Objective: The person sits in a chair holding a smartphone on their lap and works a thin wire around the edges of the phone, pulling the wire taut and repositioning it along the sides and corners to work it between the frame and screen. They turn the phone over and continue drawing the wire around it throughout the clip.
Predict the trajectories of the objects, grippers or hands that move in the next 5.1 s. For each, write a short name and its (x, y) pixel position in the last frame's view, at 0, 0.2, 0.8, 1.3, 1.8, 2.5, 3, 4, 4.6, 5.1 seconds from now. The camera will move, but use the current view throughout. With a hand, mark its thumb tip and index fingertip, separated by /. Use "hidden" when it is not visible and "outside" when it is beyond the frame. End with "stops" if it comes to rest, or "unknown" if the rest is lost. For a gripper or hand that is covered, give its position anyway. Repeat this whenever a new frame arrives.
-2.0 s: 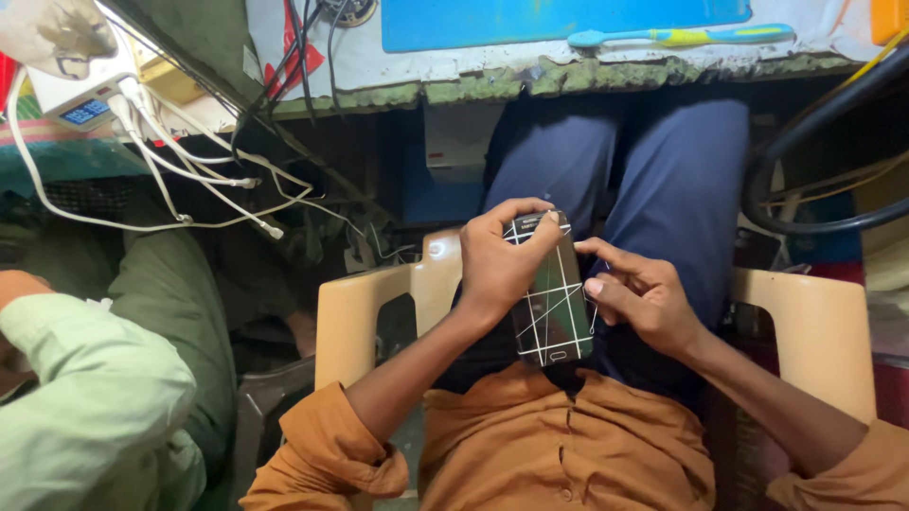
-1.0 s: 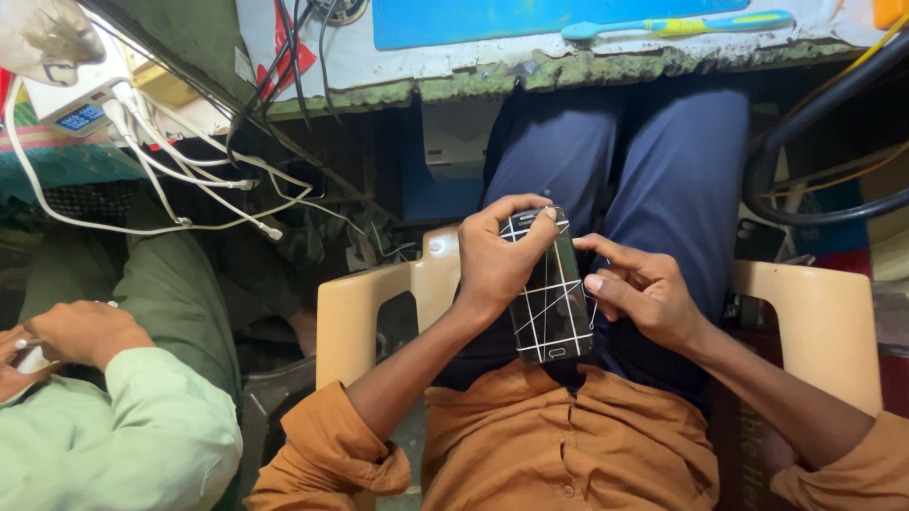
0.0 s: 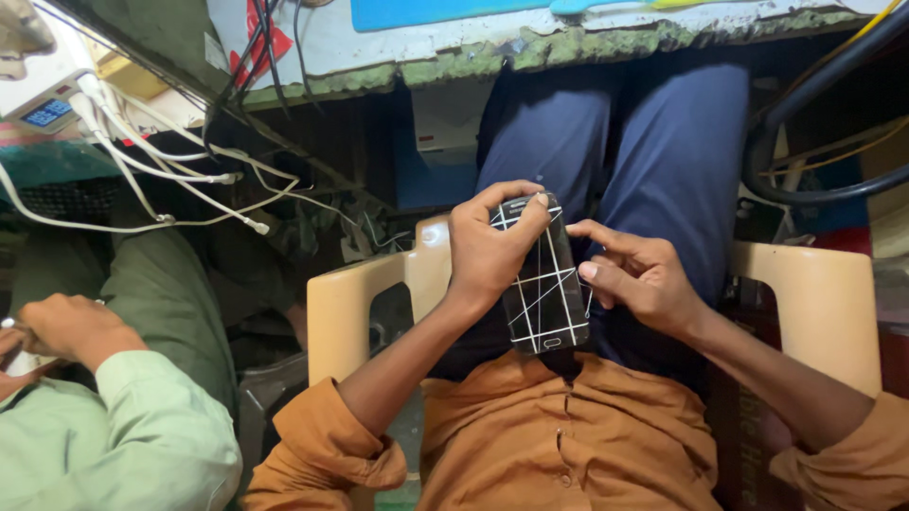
black smartphone: (544, 277) (544, 276) (543, 278) (543, 279) (544, 279) (544, 276) (544, 279) (534, 254) (562, 259) (543, 253)
thin white wire: (588, 291) (588, 293) (588, 293) (588, 294) (588, 294) (590, 293) (589, 295) (599, 249) (597, 262) (658, 169)
left hand: (544, 200)/(542, 193) (544, 201)/(542, 195) (541, 203)/(542, 196) (542, 203)/(543, 195) (541, 203)/(542, 196) (543, 201)/(543, 194) (542, 203)/(543, 196) (519, 172)/(528, 172) (559, 176)/(565, 178) (558, 159)/(566, 149)
right hand: (589, 270)/(573, 231) (589, 272)/(571, 233) (588, 273)/(570, 233) (589, 272)/(570, 234) (590, 272)/(570, 234) (591, 271)/(571, 233) (591, 273)/(571, 235) (558, 336)/(565, 315) (576, 334)/(554, 344) (743, 168)/(747, 143)

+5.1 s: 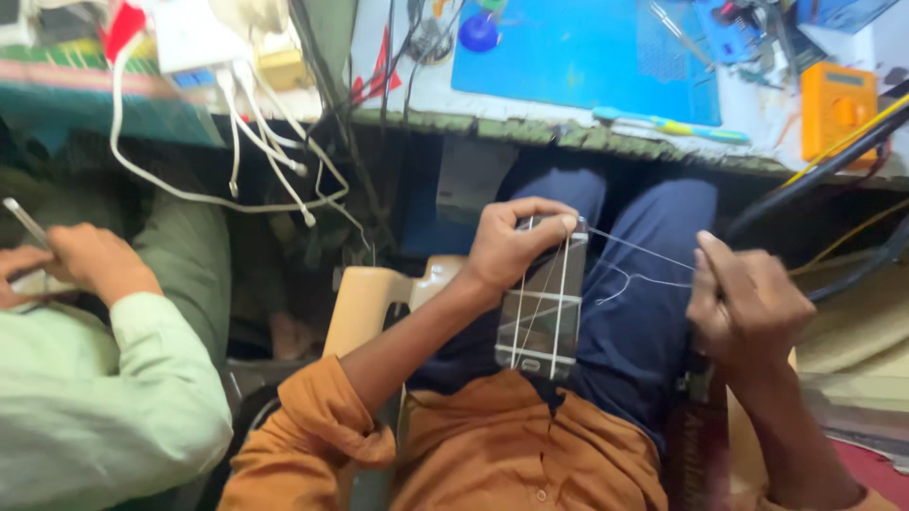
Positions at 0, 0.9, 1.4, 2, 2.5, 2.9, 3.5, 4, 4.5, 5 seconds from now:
black smartphone: (544, 297) (476, 222) (507, 213) (554, 186) (571, 210) (583, 248) (534, 244) (499, 208) (546, 294) (574, 320)
thin white wire: (642, 250) (535, 328) (601, 227) (727, 216) (678, 271) (622, 335) (760, 252) (662, 296) (660, 273) (606, 319)
left hand: (571, 223)/(576, 220) (460, 137)/(469, 140) (489, 115)/(495, 122) (534, 75)/(541, 75) (577, 100)/(579, 98) (600, 124)/(610, 126) (549, 151)/(558, 161) (500, 100)/(515, 117) (588, 224)/(583, 206) (635, 278)/(636, 258)
right hand: (703, 261)/(708, 243) (549, 399)/(538, 410) (585, 370)/(582, 344) (735, 337)/(815, 246) (733, 427)/(680, 323) (777, 401)/(710, 348) outside outside/(842, 437) (644, 317)/(651, 204) (572, 343)/(569, 279)

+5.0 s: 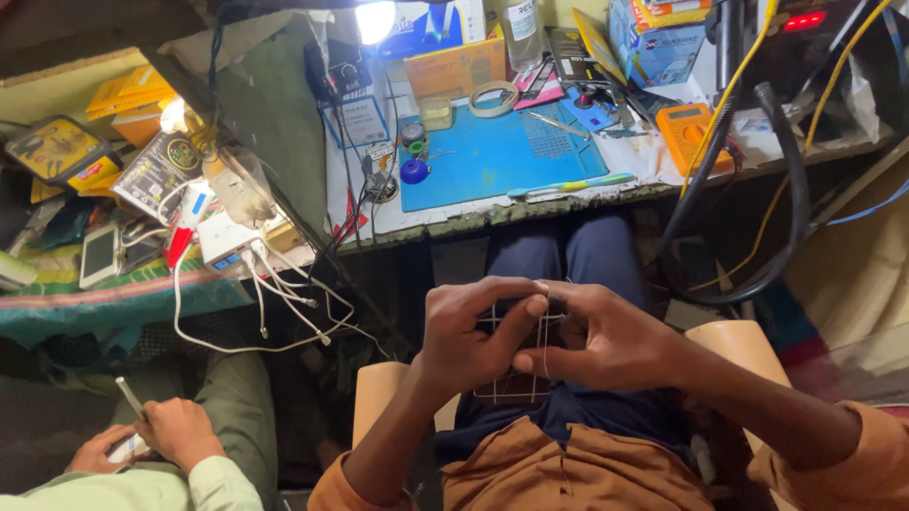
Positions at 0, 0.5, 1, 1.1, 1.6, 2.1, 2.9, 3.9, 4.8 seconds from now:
black smartphone: (517, 348) (508, 327) (486, 260) (478, 253) (430, 256) (415, 263) (368, 261) (408, 246) (376, 266)
thin white wire: (547, 341) (533, 324) (514, 256) (508, 250) (515, 309) (517, 327) (513, 347) (500, 339) (492, 312)
left hand: (541, 301)/(538, 286) (503, 256)/(507, 240) (440, 181)/(445, 180) (426, 177)/(434, 176) (371, 174)/(383, 162) (343, 184)/(354, 170) (278, 190)/(298, 182) (338, 197)/(337, 183) (304, 185)/(328, 175)
right hand: (523, 366)/(513, 320) (517, 369)/(514, 349) (545, 299)/(531, 260) (542, 293)/(528, 262) (564, 317)/(558, 289) (540, 343)/(528, 311) (590, 393)/(572, 394) (558, 417)/(530, 415) (561, 303)/(552, 307)

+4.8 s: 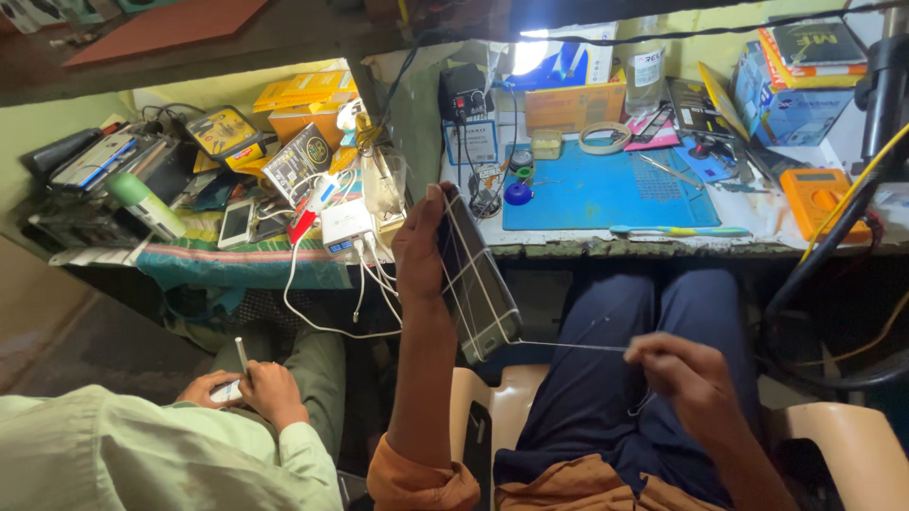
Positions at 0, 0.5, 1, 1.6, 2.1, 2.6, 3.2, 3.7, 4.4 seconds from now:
black smartphone: (476, 277) (481, 291) (482, 285) (496, 287) (491, 291) (489, 276) (509, 277) (492, 270) (535, 271)
thin white wire: (571, 345) (517, 362) (529, 357) (555, 354) (547, 362) (551, 342) (565, 341) (557, 345) (625, 346)
left hand: (429, 192)/(449, 187) (435, 200)/(455, 196) (429, 198)/(450, 196) (422, 210)/(431, 198) (426, 204)/(444, 199) (429, 199)/(443, 194) (449, 206)/(448, 193) (430, 193)/(443, 187) (496, 200)/(495, 194)
right hand: (647, 350)/(635, 353) (525, 373)/(521, 337) (558, 394)/(536, 373) (575, 389)/(555, 372) (581, 385)/(562, 368) (580, 378)/(561, 365) (593, 373)/(575, 365) (585, 391)/(561, 385) (686, 410)/(714, 406)

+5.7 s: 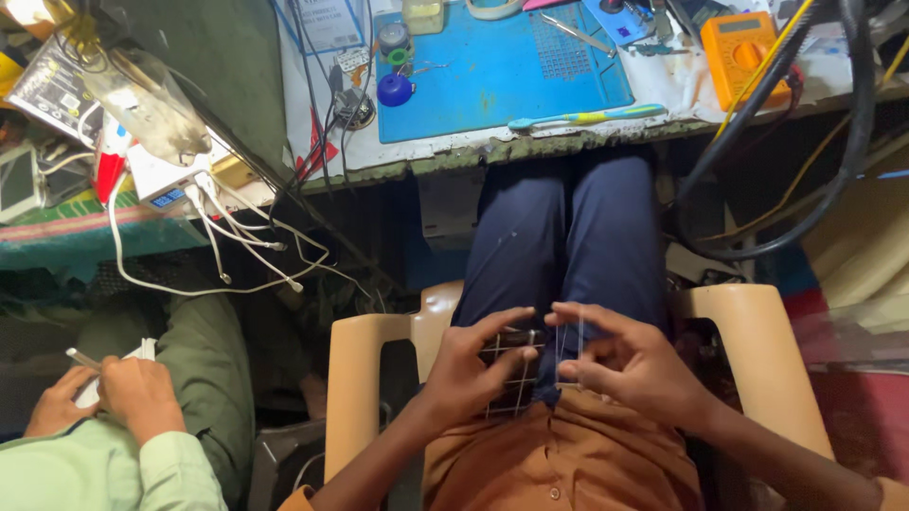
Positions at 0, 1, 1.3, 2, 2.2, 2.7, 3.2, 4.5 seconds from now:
black smartphone: (511, 372) (520, 386) (538, 377) (558, 379) (561, 375) (542, 381) (507, 373) (546, 309)
thin white wire: (565, 341) (532, 361) (546, 357) (558, 370) (560, 365) (548, 356) (535, 374) (576, 287)
left hand: (528, 354)/(530, 309) (516, 362)/(520, 344) (538, 384)/(508, 308) (562, 395)/(546, 324) (560, 395)/(549, 324) (533, 370)/(536, 319) (504, 340)/(504, 310) (507, 294)/(546, 256)
right hand: (571, 374)/(557, 309) (542, 365)/(533, 337) (552, 369)/(549, 344) (564, 374)/(559, 350) (575, 359)/(562, 339) (550, 384)/(540, 330) (548, 380)/(530, 345) (585, 358)/(591, 306)

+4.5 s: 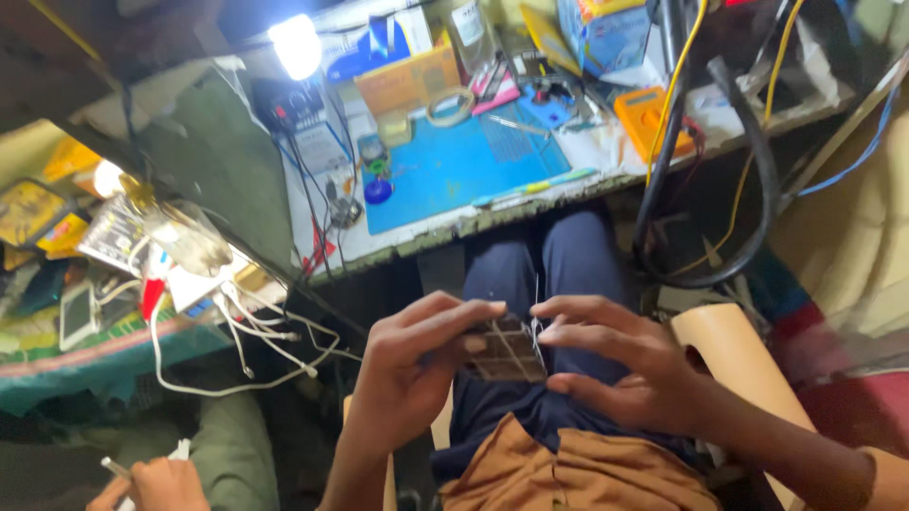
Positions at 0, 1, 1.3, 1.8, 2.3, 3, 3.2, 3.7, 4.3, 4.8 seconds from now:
black smartphone: (504, 349) (433, 342) (430, 335) (427, 321) (374, 300) (403, 291) (462, 291) (404, 278) (432, 289) (367, 273)
thin white wire: (535, 329) (489, 344) (486, 351) (490, 353) (490, 335) (490, 310) (504, 300) (502, 306) (507, 318) (483, 304)
left hand: (473, 343)/(494, 305) (391, 327)/(388, 285) (381, 313)/(370, 271) (369, 302)/(355, 262) (307, 278)/(290, 239) (364, 277)/(340, 239) (436, 299)/(445, 256) (344, 247)/(331, 215) (371, 246)/(371, 213) (296, 250)/(285, 219)
right hand: (557, 391)/(549, 343) (540, 399)/(533, 388) (528, 408)/(519, 394) (530, 401)/(505, 371) (528, 365)/(508, 329) (543, 350)/(520, 328) (551, 336)/(530, 317) (558, 337)/(536, 325) (551, 328)/(528, 322) (552, 339)/(526, 331)

